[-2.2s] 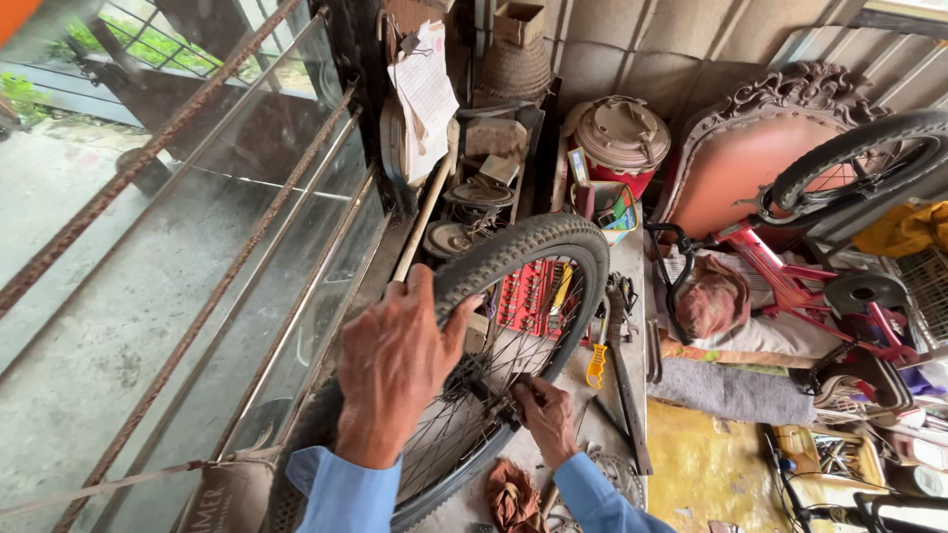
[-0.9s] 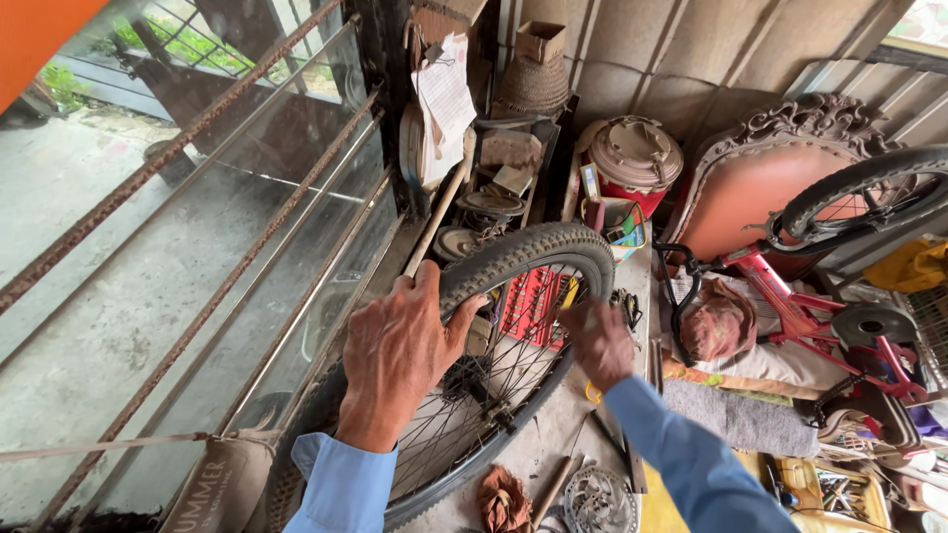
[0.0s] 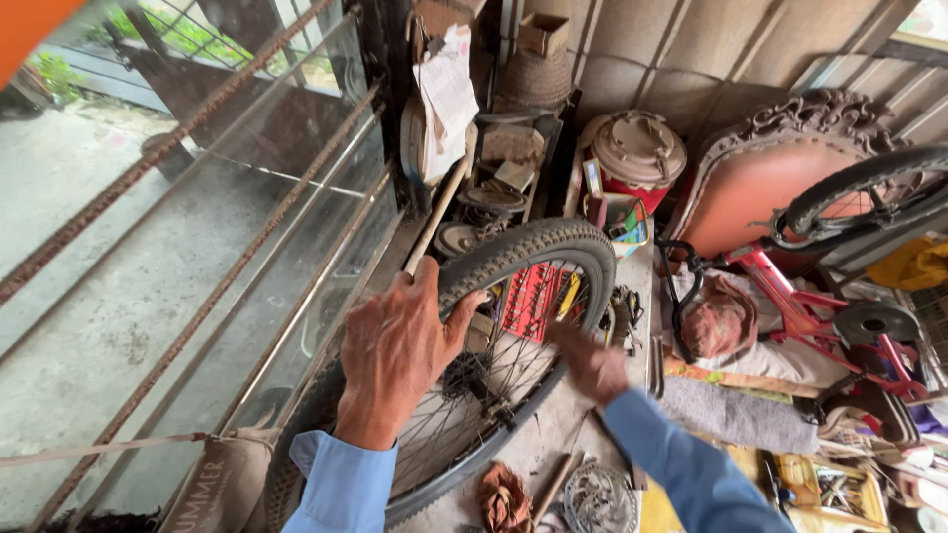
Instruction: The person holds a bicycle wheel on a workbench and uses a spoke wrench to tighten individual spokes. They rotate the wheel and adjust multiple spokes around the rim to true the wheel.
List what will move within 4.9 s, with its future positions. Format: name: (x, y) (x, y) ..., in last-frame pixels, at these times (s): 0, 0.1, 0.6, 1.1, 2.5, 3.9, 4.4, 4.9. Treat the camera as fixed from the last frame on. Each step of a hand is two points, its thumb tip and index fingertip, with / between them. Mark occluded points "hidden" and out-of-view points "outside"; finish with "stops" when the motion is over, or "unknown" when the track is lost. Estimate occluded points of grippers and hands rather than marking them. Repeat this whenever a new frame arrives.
small spoke wrench: (552, 330) (575, 301) (552, 351) (546, 354) (536, 357) (511, 393) (514, 388) (524, 373)
left hand: (479, 293)/(428, 285) (479, 297)/(429, 289) (480, 296)/(426, 290) (476, 297)/(423, 286) (475, 288)/(424, 276) (482, 297)/(427, 277) (483, 297)/(434, 286) (500, 299)/(445, 291)
right hand: (572, 331)/(543, 315) (579, 313)/(566, 296) (549, 352)/(541, 335) (541, 351)/(536, 333) (541, 362)/(525, 341) (516, 394)/(500, 377) (514, 382)/(511, 379) (527, 376)/(521, 377)

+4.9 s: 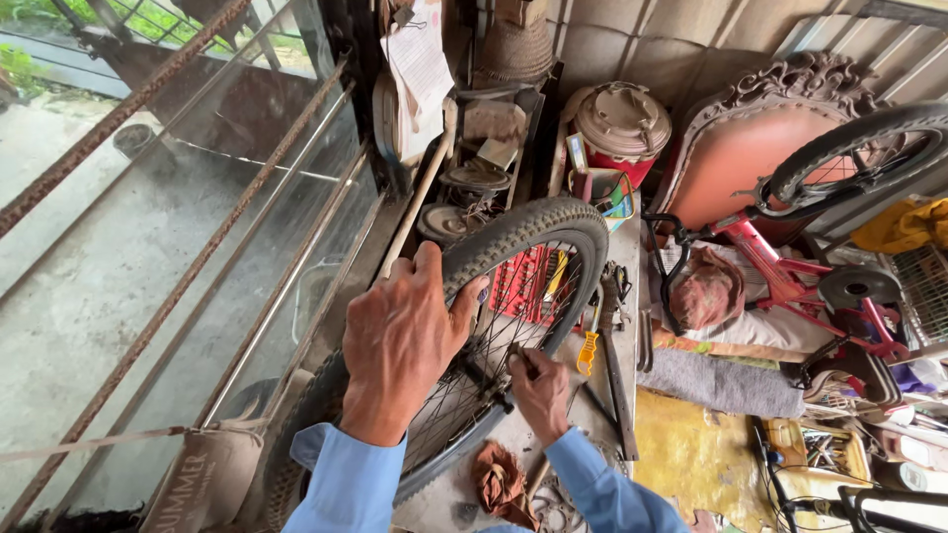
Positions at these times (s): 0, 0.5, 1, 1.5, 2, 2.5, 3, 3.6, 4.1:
bicycle wheel with knobby black tire: (446, 363) (447, 363) (446, 362) (451, 360) (449, 358) (448, 359) (477, 358) (480, 337) (475, 334)
small spoke wrench: (514, 352) (518, 354) (510, 367) (516, 355) (515, 353) (516, 367) (538, 363) (547, 356) (534, 351)
left hand: (481, 278)/(426, 273) (488, 283)/(436, 278) (483, 281)/(433, 276) (489, 278)/(436, 269) (486, 273)/(435, 263) (483, 280)/(437, 262) (528, 276)/(490, 257) (537, 242)/(500, 221) (539, 230)/(501, 201)
right hand: (517, 355)/(511, 356) (520, 358)/(515, 351) (510, 363)/(506, 358) (516, 352)/(511, 359) (513, 354)/(509, 350) (517, 365)/(510, 364) (535, 362)/(527, 363) (560, 367)/(542, 344) (544, 361)/(526, 340)

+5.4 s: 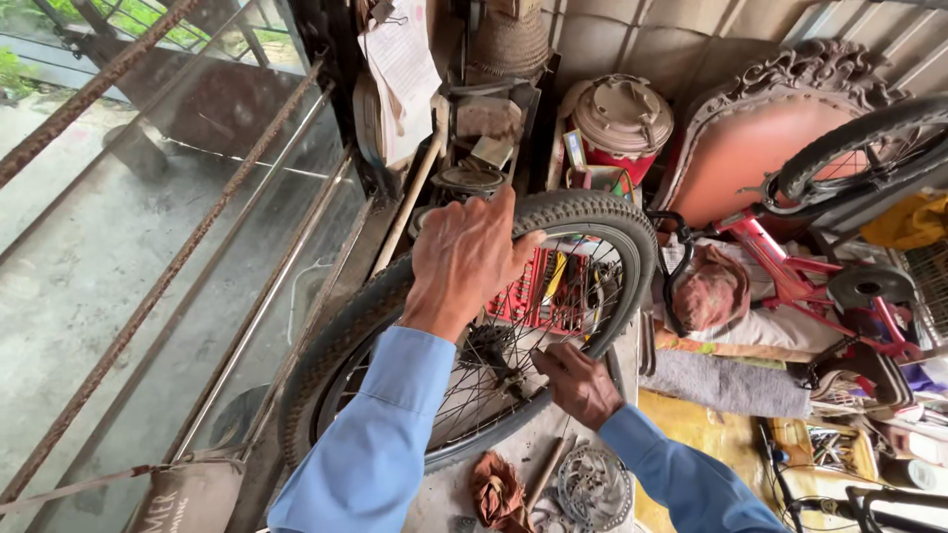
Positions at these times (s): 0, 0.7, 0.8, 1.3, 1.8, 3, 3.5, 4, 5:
small spoke wrench: (538, 357) (525, 366) (524, 368) (546, 360) (542, 351) (541, 351) (573, 318) (569, 323) (529, 371)
left hand: (541, 234)/(501, 193) (537, 235)/(498, 182) (539, 233)/(499, 182) (530, 233)/(487, 211) (520, 234)/(473, 211) (510, 236)/(466, 209) (509, 238)/(463, 214) (502, 236)/(456, 211) (496, 238)/(450, 207)
right hand: (547, 371)/(527, 354) (543, 353)/(526, 349) (537, 365)/(519, 354) (544, 356)/(539, 342) (534, 354)/(526, 338) (541, 353)/(526, 331) (573, 322)/(557, 305) (571, 333)/(551, 313) (524, 362)/(519, 363)

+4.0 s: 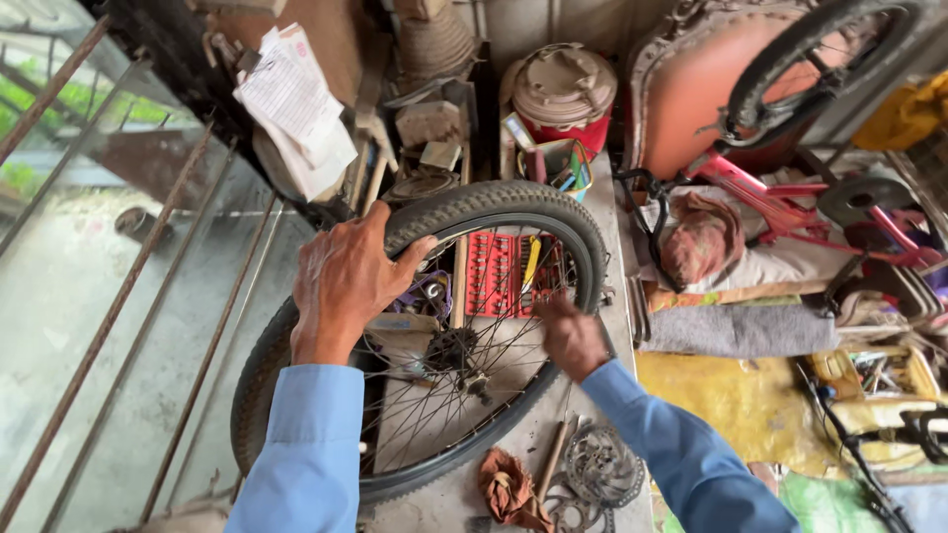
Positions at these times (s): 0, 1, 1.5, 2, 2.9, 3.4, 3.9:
small spoke wrench: (542, 306) (511, 363) (509, 365) (497, 370) (500, 364) (522, 347) (558, 293)
right hand: (546, 316)/(522, 301) (505, 355)/(499, 357) (504, 360)/(499, 347) (500, 380)/(480, 355) (493, 365)/(483, 344) (514, 347)/(497, 333) (564, 292)/(542, 273)

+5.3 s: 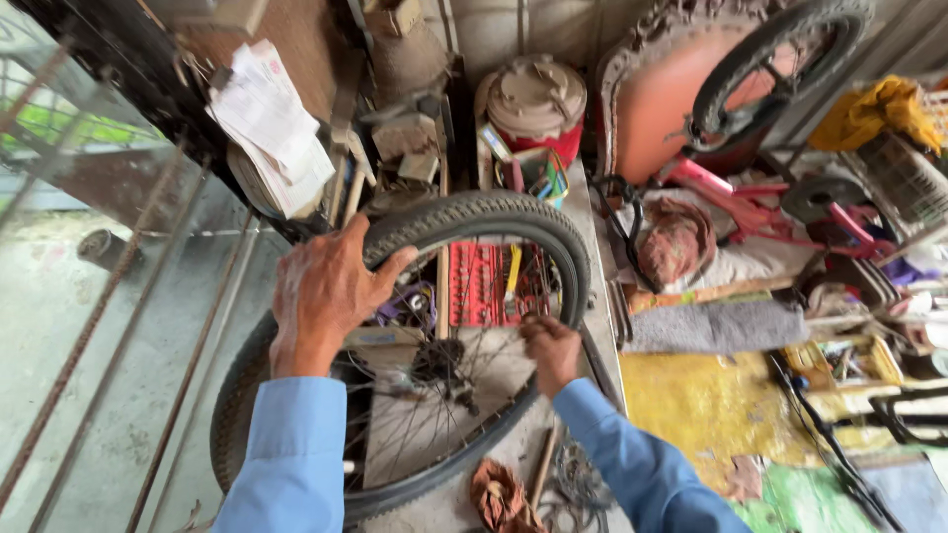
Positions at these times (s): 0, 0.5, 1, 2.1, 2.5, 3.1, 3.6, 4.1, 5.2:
small spoke wrench: (530, 321) (559, 286) (556, 287) (494, 361) (552, 287) (543, 293) (553, 278) (538, 304) (521, 342)
right hand: (525, 308)/(525, 304) (549, 272)/(544, 277) (554, 271)/(549, 273) (517, 365)/(482, 337) (552, 286)/(531, 272) (541, 288)/(515, 271) (553, 284)/(530, 265) (538, 303)/(513, 286) (524, 318)/(516, 318)

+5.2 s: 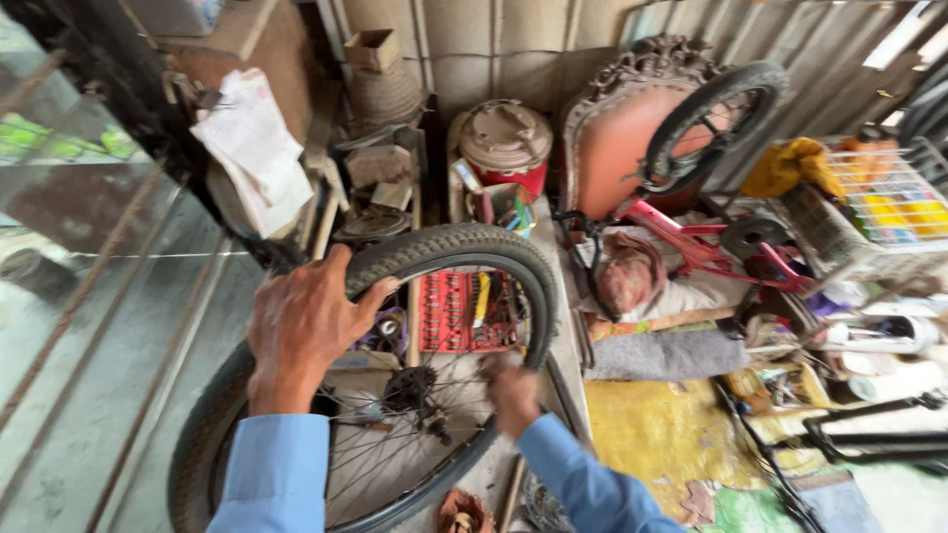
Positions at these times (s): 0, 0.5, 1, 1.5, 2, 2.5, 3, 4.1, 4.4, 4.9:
bicycle wheel with knobby black tire: (376, 386) (374, 382) (370, 381) (371, 377) (374, 382) (391, 388) (395, 387) (426, 325) (387, 384) (388, 375)
small spoke wrench: (493, 367) (509, 334) (501, 346) (485, 374) (497, 367) (516, 350) (514, 354) (527, 341) stops
left hand: (390, 283)/(343, 275) (388, 280)/(344, 277) (383, 283)/(335, 272) (384, 279)/(337, 278) (392, 276)/(345, 253) (410, 276)/(364, 264) (423, 277)/(379, 267) (418, 265)/(383, 226) (410, 288)/(367, 264) (397, 281)/(350, 269)
right hand: (496, 343)/(488, 343) (507, 310)/(500, 313) (494, 331)/(486, 328) (479, 357)/(475, 347) (496, 377)/(474, 341) (516, 349)/(493, 328) (514, 349)/(494, 333) (504, 371)/(489, 339) (526, 342)/(514, 322) (521, 348)/(506, 320)

